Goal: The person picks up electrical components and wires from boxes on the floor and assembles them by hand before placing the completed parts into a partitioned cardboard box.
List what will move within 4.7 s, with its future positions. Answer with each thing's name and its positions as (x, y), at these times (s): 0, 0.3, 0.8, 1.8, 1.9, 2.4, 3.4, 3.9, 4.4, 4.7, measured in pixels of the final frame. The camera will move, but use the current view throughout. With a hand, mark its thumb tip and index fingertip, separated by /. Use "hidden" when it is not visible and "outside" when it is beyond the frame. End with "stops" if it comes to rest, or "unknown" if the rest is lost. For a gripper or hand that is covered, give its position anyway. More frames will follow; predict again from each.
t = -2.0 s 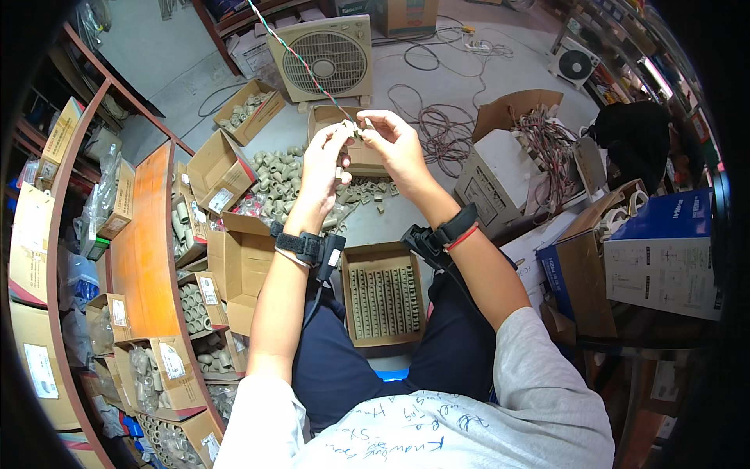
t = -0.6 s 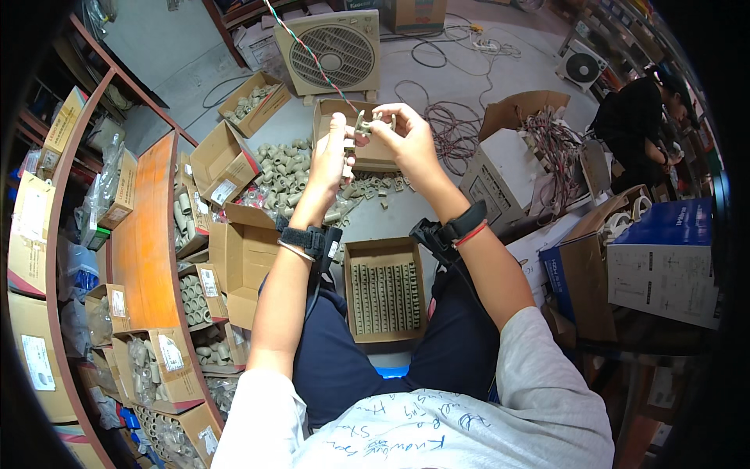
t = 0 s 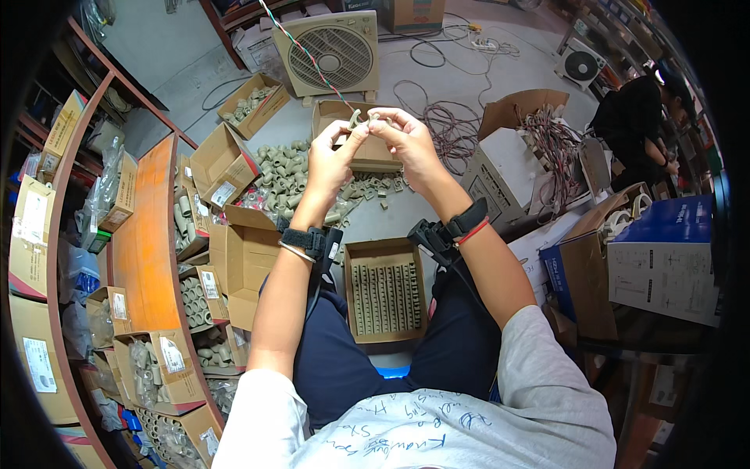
joined beige plastic pipe clips: (360, 122) (360, 123) (360, 125) (371, 145) (373, 148) (373, 155) (366, 156) (360, 229) (371, 260) (366, 257)
left hand: (364, 129)/(362, 137) (360, 127)/(360, 133) (373, 136)/(368, 134) (377, 158)/(370, 149) (379, 159)/(372, 150) (379, 167)/(375, 158) (348, 154)/(344, 147) (300, 131)/(303, 130) (284, 127)/(287, 127) (295, 122)/(298, 122)
right hand: (374, 122)/(369, 113) (375, 121)/(367, 117) (375, 122)/(369, 122) (385, 145)/(388, 142) (387, 146)/(388, 144) (385, 154)/(386, 152) (375, 151)/(376, 153) (365, 229)/(370, 222) (375, 260)/(380, 255) (370, 257)/(374, 253)

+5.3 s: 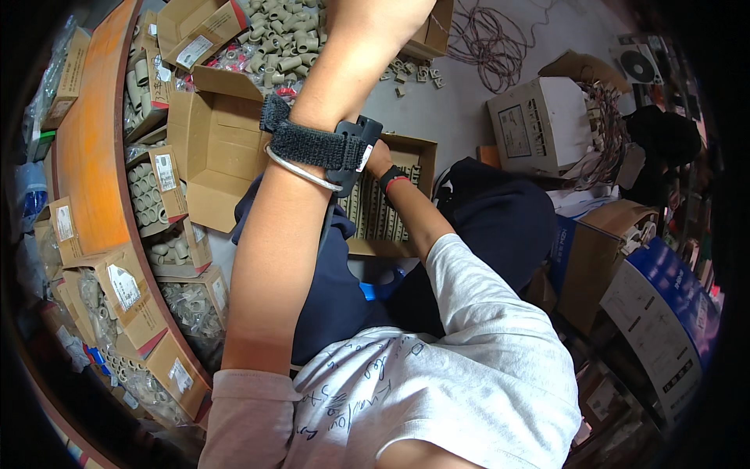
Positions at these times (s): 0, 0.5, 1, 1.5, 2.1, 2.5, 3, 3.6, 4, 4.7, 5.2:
right hand: (359, 147)/(358, 145) (364, 155)/(357, 147) (357, 154)/(348, 141) (371, 155)/(365, 144) (369, 150)/(364, 145) (367, 153)/(360, 146) (367, 153)/(361, 146) (366, 155)/(359, 146) (362, 155)/(364, 142) (352, 173)/(358, 146) (363, 155)/(367, 141)

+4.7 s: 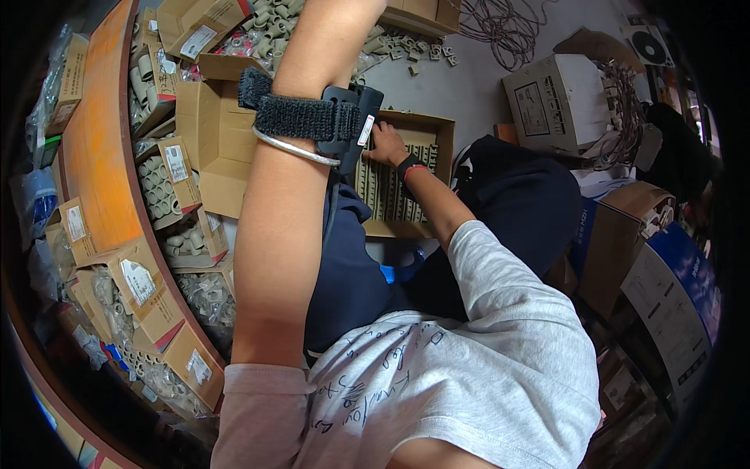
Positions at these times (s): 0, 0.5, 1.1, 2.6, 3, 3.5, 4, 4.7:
right hand: (366, 154)/(371, 127) (377, 136)/(380, 121) (381, 138)/(375, 126) (365, 151)/(373, 125) (365, 150)/(374, 125) (366, 149)/(373, 126) (365, 138)/(370, 125) (399, 46)/(394, 38)

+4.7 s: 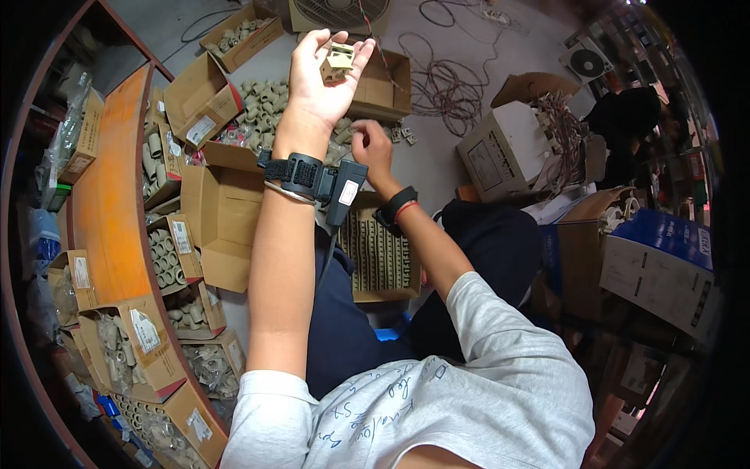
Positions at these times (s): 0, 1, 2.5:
handful of beige plastic pipe clips: (337, 62) (370, 63) (382, 62)
left hand: (322, 32)/(341, 35) (367, 45)/(379, 45) (397, 68)/(389, 57)
right hand: (360, 134)/(356, 128) (412, 60)/(419, 56) (408, 64)/(405, 56)

